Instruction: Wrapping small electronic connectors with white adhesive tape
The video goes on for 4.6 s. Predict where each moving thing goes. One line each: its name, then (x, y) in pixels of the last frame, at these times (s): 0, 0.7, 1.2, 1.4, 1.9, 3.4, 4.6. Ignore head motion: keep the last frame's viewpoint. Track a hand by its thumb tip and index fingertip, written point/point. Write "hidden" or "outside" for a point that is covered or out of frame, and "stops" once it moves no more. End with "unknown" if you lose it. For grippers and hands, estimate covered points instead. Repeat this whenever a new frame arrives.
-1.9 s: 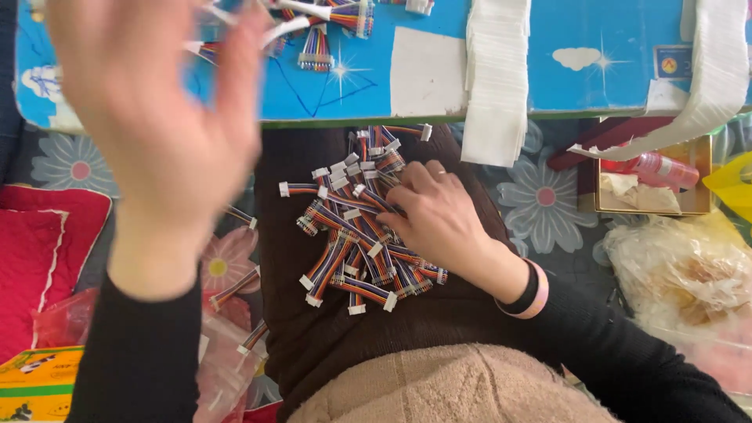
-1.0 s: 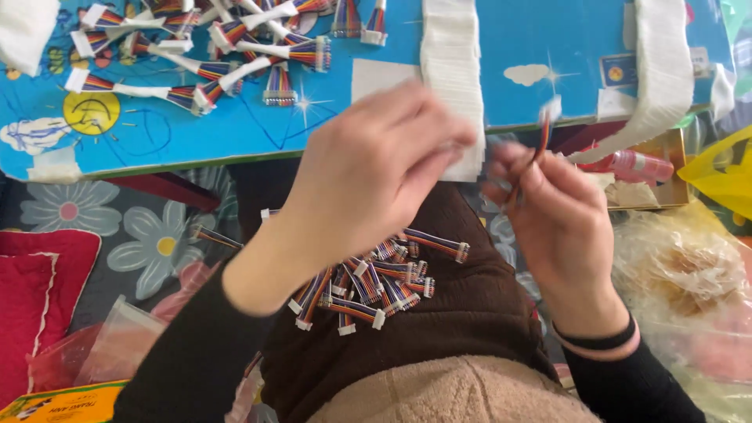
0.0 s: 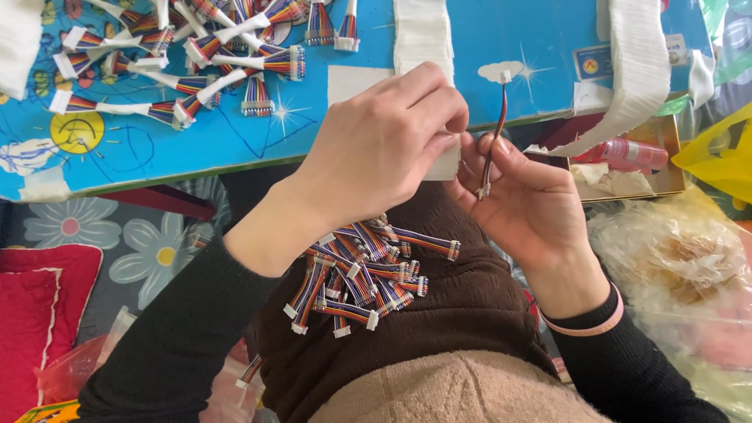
multicolored ribbon cable with white connectors: (497, 132) (502, 132) (440, 177) (415, 181) (407, 169) (382, 237) (214, 128)
piece of white tape: hidden (421, 152) (406, 216) (391, 199) (388, 186) (381, 237) hidden
left hand: (455, 137)/(448, 134) (439, 175)/(434, 180) (419, 218)/(386, 201) (417, 206)/(375, 187) (413, 187)/(368, 180) (373, 228)/(358, 233) (182, 86)/(209, 135)
right hand: (496, 150)/(489, 143) (503, 149)/(496, 141) (442, 200)/(439, 184) (419, 205)/(416, 193) (421, 206)/(426, 194) (399, 233)/(385, 232) (343, 239)/(365, 227)

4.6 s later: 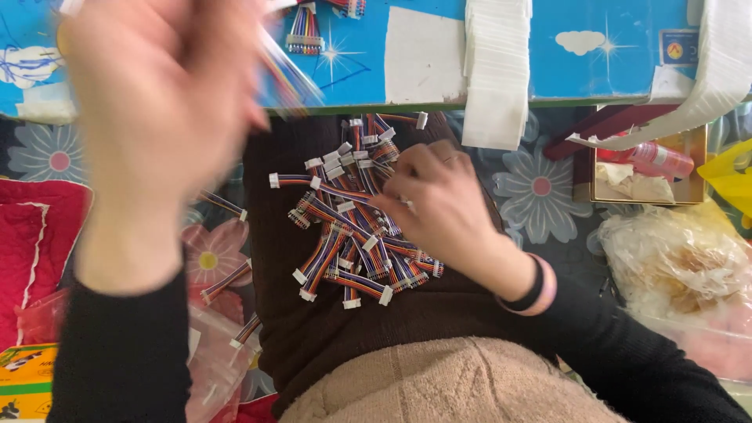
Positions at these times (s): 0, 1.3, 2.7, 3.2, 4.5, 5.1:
multicolored ribbon cable with white connectors: hidden (401, 200) (583, 100) (581, 101) (548, 157) (474, 167)
piece of white tape: hidden hidden hidden hidden (475, 181) (466, 195)
left hand: outside/(258, 62) (398, 166)/(401, 142) (515, 87)/(528, 86) (517, 93)/(518, 97) (484, 195)/(452, 157) (488, 200)/(460, 203)
right hand: (370, 207)/(394, 198) (408, 202)/(396, 215) (575, 120)/(561, 113) (576, 121)/(564, 117) (551, 188)/(526, 186) (474, 188)/(468, 176)

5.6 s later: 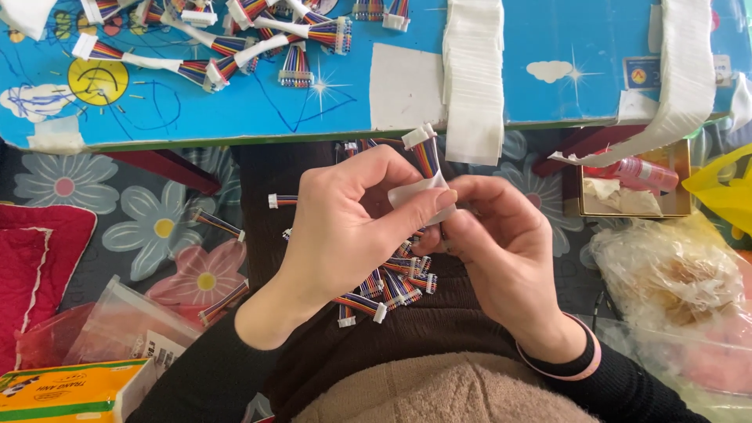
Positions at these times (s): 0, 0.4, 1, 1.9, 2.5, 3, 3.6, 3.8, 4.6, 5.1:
multicolored ribbon cable with white connectors: (432, 176) (443, 198) (426, 236) (406, 233) (251, 105) hidden hidden hidden hidden hidden
piece of white tape: (423, 200) (441, 199) (421, 236) (327, 163) (247, 101) hidden hidden hidden hidden hidden
multicolored ribbon cable with white connectors: hidden hidden hidden hidden hidden hidden (387, 216) (404, 214) (575, 108) (575, 97)
left hand: (453, 198)/(426, 210) (406, 190)/(408, 220) (419, 260)/(419, 254) (406, 224)/(386, 228) (281, 114)/(272, 136) (409, 215)/(404, 170) (403, 179)/(407, 161) (408, 214)/(416, 193) (485, 105)/(494, 114) (476, 110)/(490, 113)
right hand: (457, 218)/(447, 202) (452, 220)/(463, 211) (428, 243)/(422, 229) (424, 239)/(411, 232) (410, 163)/(417, 178) (409, 170)/(404, 171) (388, 230)/(376, 261) (408, 231)/(387, 253) (562, 135)/(544, 133) (564, 119)/(547, 118)

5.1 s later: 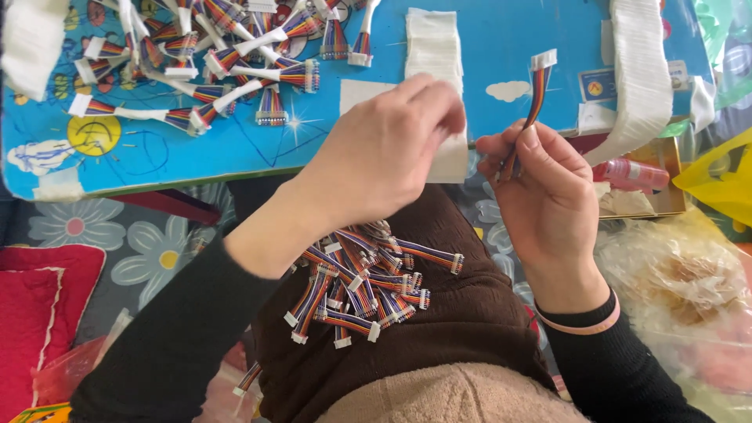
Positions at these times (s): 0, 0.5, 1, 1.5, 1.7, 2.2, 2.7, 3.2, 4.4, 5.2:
multicolored ribbon cable with white connectors: (531, 115) (533, 116) (535, 115) (460, 176) (429, 194) (400, 188) (387, 245) (406, 259) (238, 86) (207, 87)
piece of white tape: hidden hidden (440, 239) (400, 213) (405, 231) (385, 213) (380, 225) (393, 257) hidden (208, 85)
multicolored ribbon cable with white connectors: (427, 254) (427, 254) (427, 254) (427, 254) (427, 254) (427, 254) (427, 254) (427, 254) (427, 254) (415, 244)
left hand: (437, 135)/(451, 137) (455, 143)/(451, 136) (410, 223)/(414, 212) (393, 220)/(385, 219) (409, 228)/(398, 234) (405, 207)/(383, 217) (383, 278)/(397, 244) (389, 280)/(395, 268) (206, 112)/(235, 114) (391, 239)/(412, 245)
right hand: (524, 136)/(508, 136) (523, 138)/(513, 134) (522, 141)/(507, 135) (452, 203)/(431, 199) (424, 217)/(417, 204) (421, 230)/(415, 210) (408, 254)/(413, 243) (404, 265)/(402, 254) (412, 242)/(422, 215) (412, 263)/(409, 278)

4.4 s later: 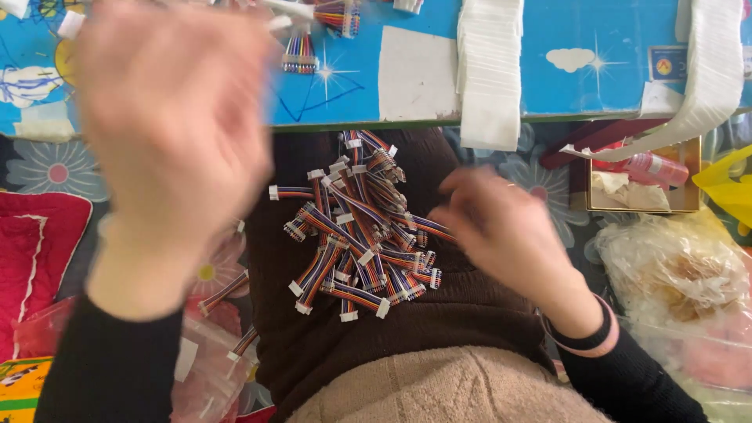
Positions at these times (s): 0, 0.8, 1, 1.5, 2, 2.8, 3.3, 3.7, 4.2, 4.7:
multicolored ribbon cable with white connectors: (264, 18) (226, 16) stops
multicolored ribbon cable with white connectors: (432, 228) (444, 222) (447, 234) (501, 173) (561, 119) (561, 120) (562, 118) (562, 118) (561, 118) (556, 138)
left hand: (232, 41)/(264, 50) (435, 215)/(453, 223) (435, 213)/(456, 220) (460, 143)/(465, 135) (462, 85)/(461, 88) (451, 96)/(465, 93) (466, 93)/(452, 88) (453, 100)/(463, 85) (495, 120)/(479, 119) (488, 243)/(451, 210)
right hand: (434, 219)/(448, 191) (445, 242)/(437, 258) (460, 246)/(430, 266) (504, 192)/(487, 199) (561, 138)/(548, 133) (561, 133)/(547, 129) (562, 134)/(551, 130) (562, 135)/(553, 129) (561, 135)/(552, 126) (554, 158)/(534, 154)

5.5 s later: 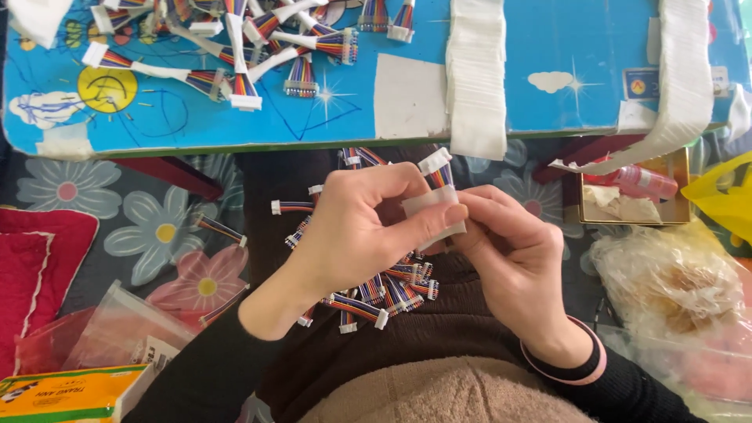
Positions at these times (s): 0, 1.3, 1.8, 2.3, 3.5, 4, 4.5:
multicolored ribbon cable with white connectors: (444, 194) (440, 240) (425, 240) (406, 233) hidden hidden hidden
piece of white tape: (434, 216) (435, 240) (424, 240) hidden hidden hidden hidden
left hand: (461, 216)/(428, 233) (429, 267)/(435, 254) (419, 236)/(409, 234) (403, 229)/(387, 240) (360, 187)/(355, 175) (359, 196)/(355, 182) (361, 198)/(355, 183)
right hand: (451, 221)/(441, 207) (439, 253)/(437, 235) (438, 243)/(430, 236) (439, 245)/(416, 232) (371, 226)/(381, 225) (366, 216)/(374, 220) (385, 218)/(390, 223)

